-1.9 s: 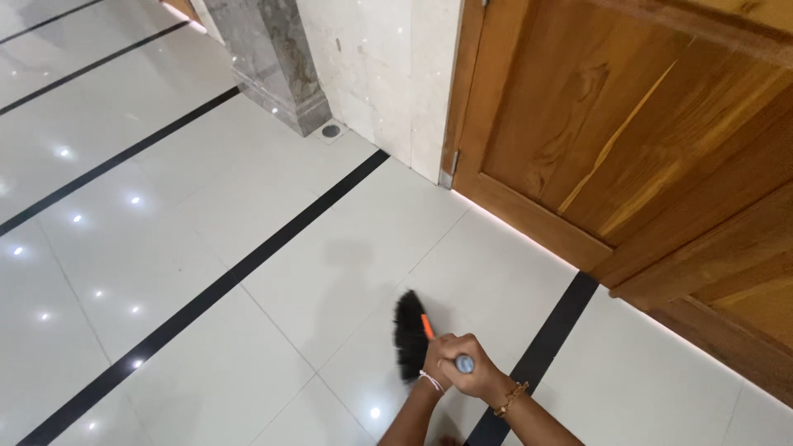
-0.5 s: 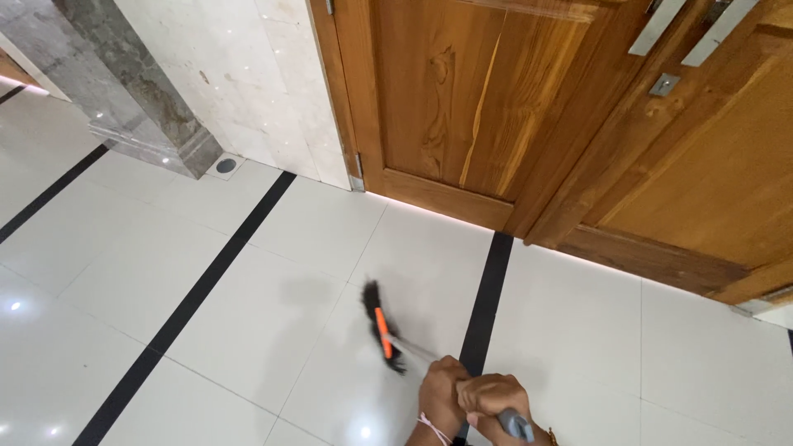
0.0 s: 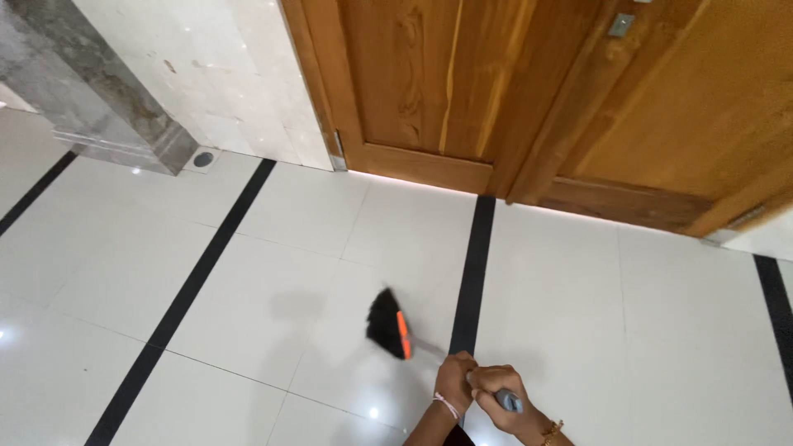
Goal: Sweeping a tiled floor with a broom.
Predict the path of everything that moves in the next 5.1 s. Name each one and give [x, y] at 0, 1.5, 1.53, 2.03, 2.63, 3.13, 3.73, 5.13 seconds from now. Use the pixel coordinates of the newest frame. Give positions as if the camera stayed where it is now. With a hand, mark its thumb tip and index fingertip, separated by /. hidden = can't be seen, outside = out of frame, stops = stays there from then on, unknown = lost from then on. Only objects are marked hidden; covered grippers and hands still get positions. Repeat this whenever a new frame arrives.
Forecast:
broom with black bristles, orange head and grey handle: [419, 343] [550, 386] [543, 387] [528, 402] [586, 426] outside outside outside
left hand: [479, 375]/[477, 375] outside outside outside outside outside outside outside
right hand: [478, 390]/[494, 397] outside outside outside outside outside outside outside

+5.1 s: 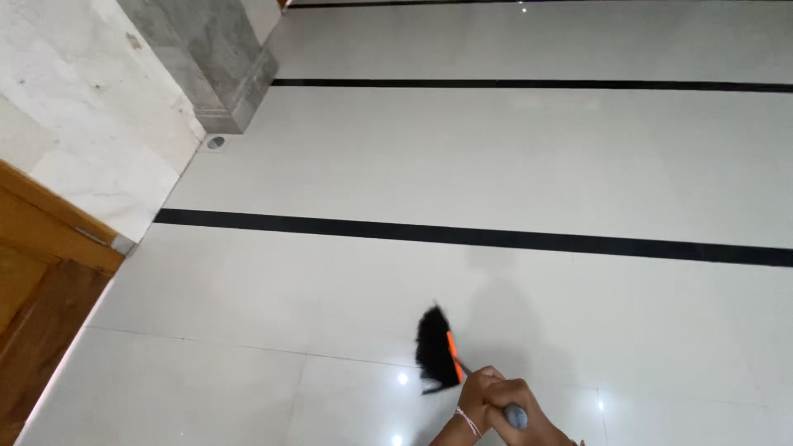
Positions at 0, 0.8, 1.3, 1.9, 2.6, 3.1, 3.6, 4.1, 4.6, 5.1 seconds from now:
broom with black bristles, orange head and grey handle: [458, 363] [487, 358] [542, 346] [485, 373] [535, 387] outside outside outside outside [531, 406]
left hand: [516, 398]/[507, 400] [541, 393]/[538, 394] [570, 409]/[568, 406] [544, 408]/[536, 411] [584, 443]/outside outside outside outside outside outside
right hand: [492, 413]/[499, 417] [536, 400]/[533, 402] [538, 432]/[560, 443] [537, 411]/[547, 427] outside outside outside outside outside outside

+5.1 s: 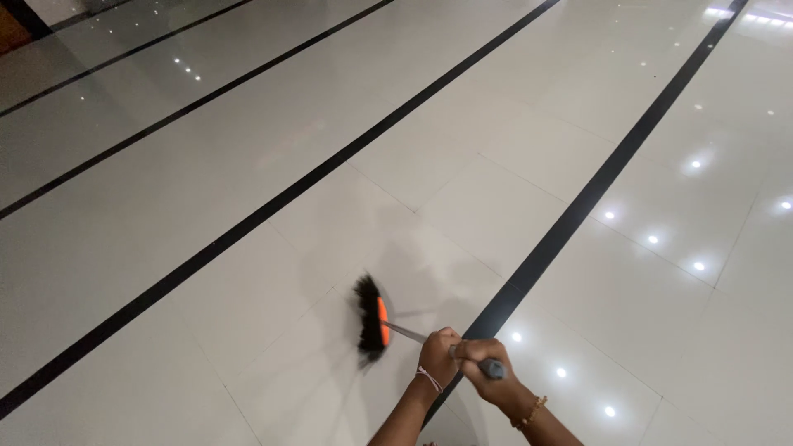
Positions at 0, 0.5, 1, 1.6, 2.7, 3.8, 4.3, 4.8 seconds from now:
broom with black bristles, orange head and grey handle: [406, 333] [452, 337] [406, 358] [478, 332] [458, 332] [441, 329] [406, 354] [472, 324]
left hand: [466, 347]/[462, 355] [512, 365]/[502, 371] [479, 374]/[479, 380] [528, 372]/[516, 372] [510, 364]/[501, 362] [508, 356]/[497, 363] [470, 353]/[464, 363] [518, 366]/[500, 371]
right hand: [464, 365]/[464, 373] [486, 389]/[490, 396] [495, 387]/[495, 393] [490, 393]/[502, 401] [475, 384]/[476, 387] [489, 386]/[492, 390] [472, 354]/[481, 366] [476, 385]/[479, 386]

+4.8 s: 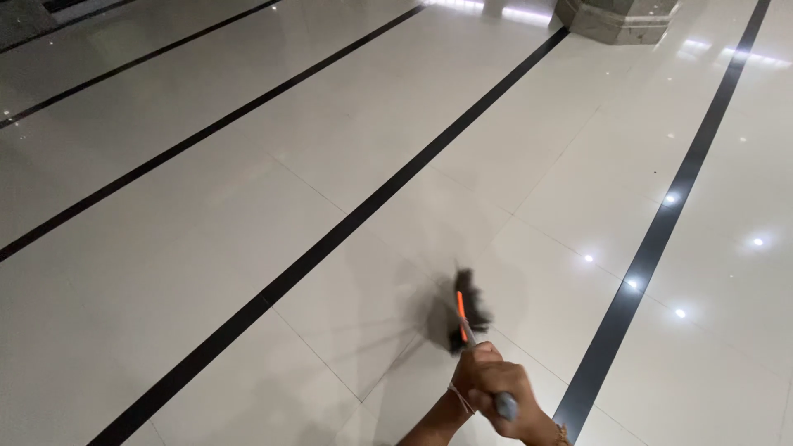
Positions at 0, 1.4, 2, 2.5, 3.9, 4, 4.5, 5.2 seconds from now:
broom with black bristles, orange head and grey handle: [467, 331] [437, 321] [493, 343] [441, 316] [438, 319] [445, 330] [514, 317] [450, 312]
left hand: [514, 371]/[495, 376] [501, 349]/[493, 361] [504, 398]/[495, 396] [505, 347]/[497, 360] [498, 344]/[494, 354] [503, 354]/[493, 360] [541, 357]/[522, 356] [500, 335]/[493, 341]
right hand: [475, 395]/[478, 396] [509, 374]/[518, 383] [466, 376]/[472, 385] [511, 383]/[516, 388] [515, 356]/[519, 367] [510, 360]/[517, 369] [510, 348]/[517, 353] [508, 336]/[513, 348]

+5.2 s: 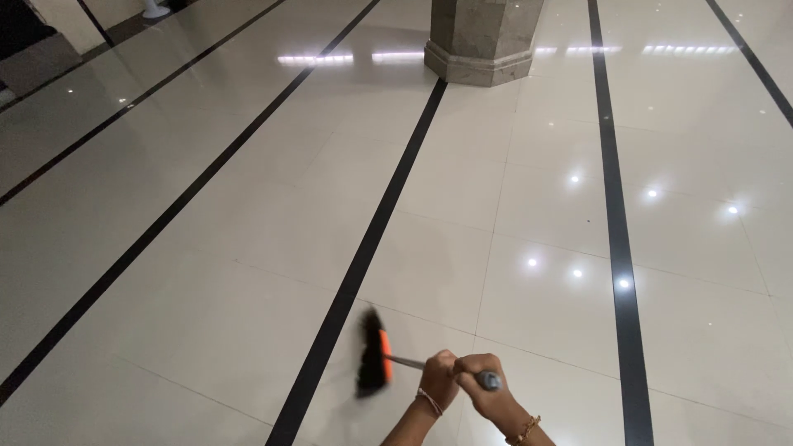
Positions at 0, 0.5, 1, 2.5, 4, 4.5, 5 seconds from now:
broom with black bristles, orange head and grey handle: [404, 362] [432, 360] [321, 403] outside [359, 388] outside outside
left hand: [460, 367]/[455, 375] [472, 423]/[455, 425] [392, 376]/[387, 382] [397, 392]/[396, 398] unknown
right hand: [464, 376]/[472, 388] [441, 398]/[447, 399] [399, 402]/[410, 400] [411, 418]/[417, 407] outside/[372, 426] outside outside

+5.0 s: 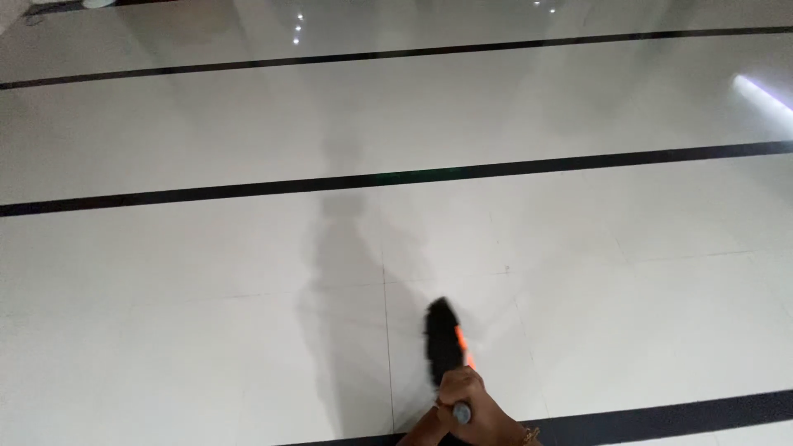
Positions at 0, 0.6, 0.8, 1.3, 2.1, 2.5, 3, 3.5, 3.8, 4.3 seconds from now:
broom with black bristles, orange head and grey handle: [458, 356] [406, 341] [382, 352] [490, 353] [405, 339] [473, 340] [417, 311] [442, 347] [493, 338] [423, 327]
left hand: [476, 397]/[478, 396] [473, 370]/[471, 385] [455, 374]/[453, 376] [510, 421]/[498, 420] [469, 351]/[459, 359] [501, 371]/[482, 369] [481, 346]/[478, 351] [476, 381]/[463, 389] [491, 377]/[490, 369] [493, 344]/[480, 358]
right hand: [439, 404]/[449, 398] [486, 399]/[497, 407] [467, 381]/[480, 390] [462, 394]/[480, 397] [460, 366]/[468, 375] [463, 373]/[467, 383] [494, 374]/[504, 384] [448, 363]/[461, 363] [468, 370]/[482, 379] [500, 372]/[500, 375]

